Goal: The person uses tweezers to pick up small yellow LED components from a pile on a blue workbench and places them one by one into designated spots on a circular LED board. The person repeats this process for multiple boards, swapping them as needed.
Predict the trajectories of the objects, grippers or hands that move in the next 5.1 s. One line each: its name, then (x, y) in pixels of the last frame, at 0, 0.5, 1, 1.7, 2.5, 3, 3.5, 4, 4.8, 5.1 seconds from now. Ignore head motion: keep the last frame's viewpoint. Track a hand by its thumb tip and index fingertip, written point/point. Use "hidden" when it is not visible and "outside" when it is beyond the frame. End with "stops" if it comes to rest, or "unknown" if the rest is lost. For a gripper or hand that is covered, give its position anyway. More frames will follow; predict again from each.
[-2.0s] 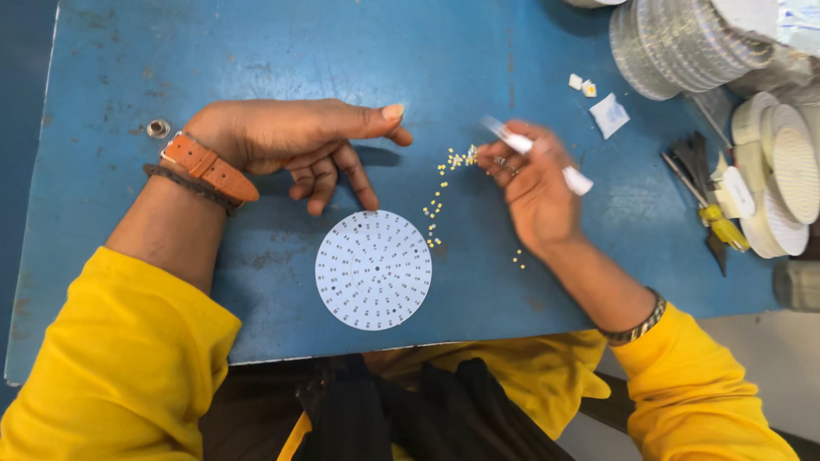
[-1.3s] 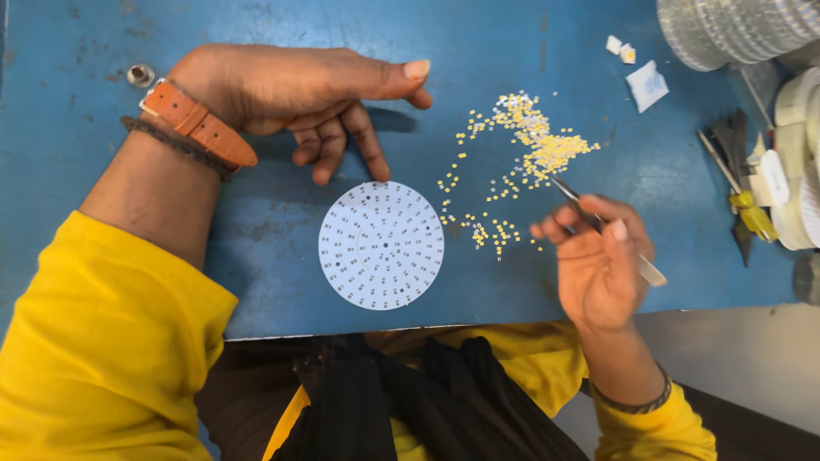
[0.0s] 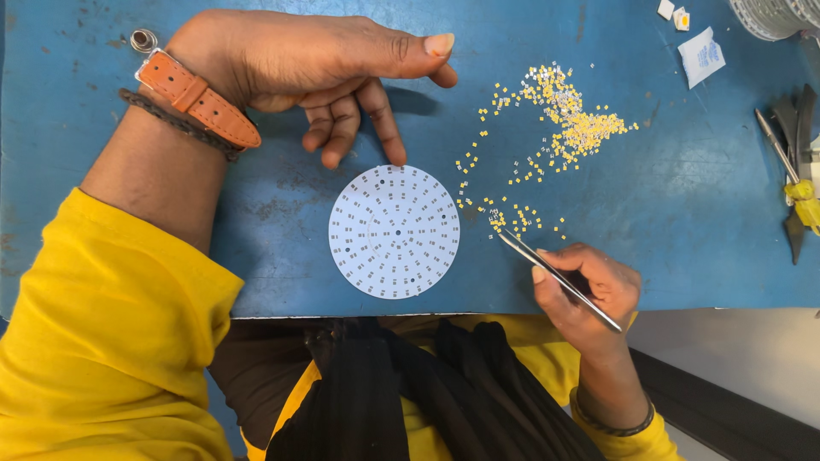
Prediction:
metal tweezers: (560, 280) (558, 279) (567, 273) (518, 284) (564, 243) (549, 244) (495, 293) (492, 274) (534, 236) (561, 263)
round white LED board: (395, 232) (396, 236) (399, 238) (408, 254) (408, 263) stops
left hand: (435, 54)/(444, 80) (444, 57)/(453, 87) (461, 57)/(461, 93) (503, 107)/(487, 121) (510, 122)/(484, 130) (506, 123)/(484, 134) (506, 125)/(493, 133) (507, 127)/(494, 127) (492, 124)/(471, 139) (491, 122)/(470, 135)
right hand: (535, 265)/(546, 255) (535, 263)/(548, 253) (546, 257)/(552, 249) (488, 283)/(497, 265) (528, 234)/(537, 221) (521, 234)/(532, 223) (464, 289)/(470, 269) (468, 281)/(468, 259) (511, 230)/(519, 212) (552, 257)/(542, 250)

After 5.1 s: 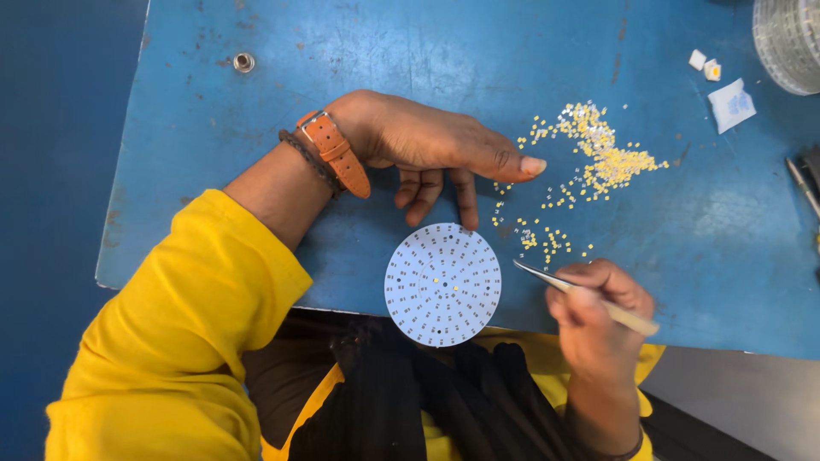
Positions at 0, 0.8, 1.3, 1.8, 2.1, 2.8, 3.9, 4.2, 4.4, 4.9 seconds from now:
metal tweezers: (586, 297) (546, 327) (544, 318) (576, 272) (575, 276) (504, 313) (551, 277) (543, 308) (488, 313) (483, 313)
small yellow LED chip: hidden hidden hidden hidden hidden hidden hidden (487, 252) (437, 253) (431, 253)
left hand: (532, 166)/(506, 173) (538, 174)/(526, 162) (535, 175)/(521, 166) (531, 171)/(508, 184) (531, 172)/(509, 182) (540, 173)/(520, 167) (532, 173)/(508, 181) stops
right hand: (577, 290)/(568, 283) (522, 321)/(528, 306) (523, 314)/(527, 295) (551, 259)/(564, 247) (549, 261)/(561, 251) (477, 299)/(491, 290) (526, 264)/(540, 254) (512, 284)/(527, 280) (466, 297)/(483, 293) (465, 293)/(481, 287)

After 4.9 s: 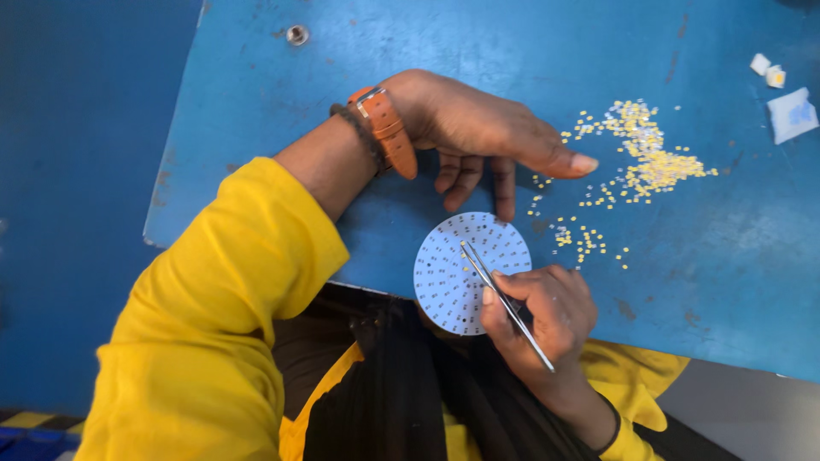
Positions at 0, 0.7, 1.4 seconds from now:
metal tweezers: (509, 307) (574, 279) (546, 286)
right hand: (491, 286)/(509, 281) (546, 262)/(564, 251) (520, 268)/(532, 257)

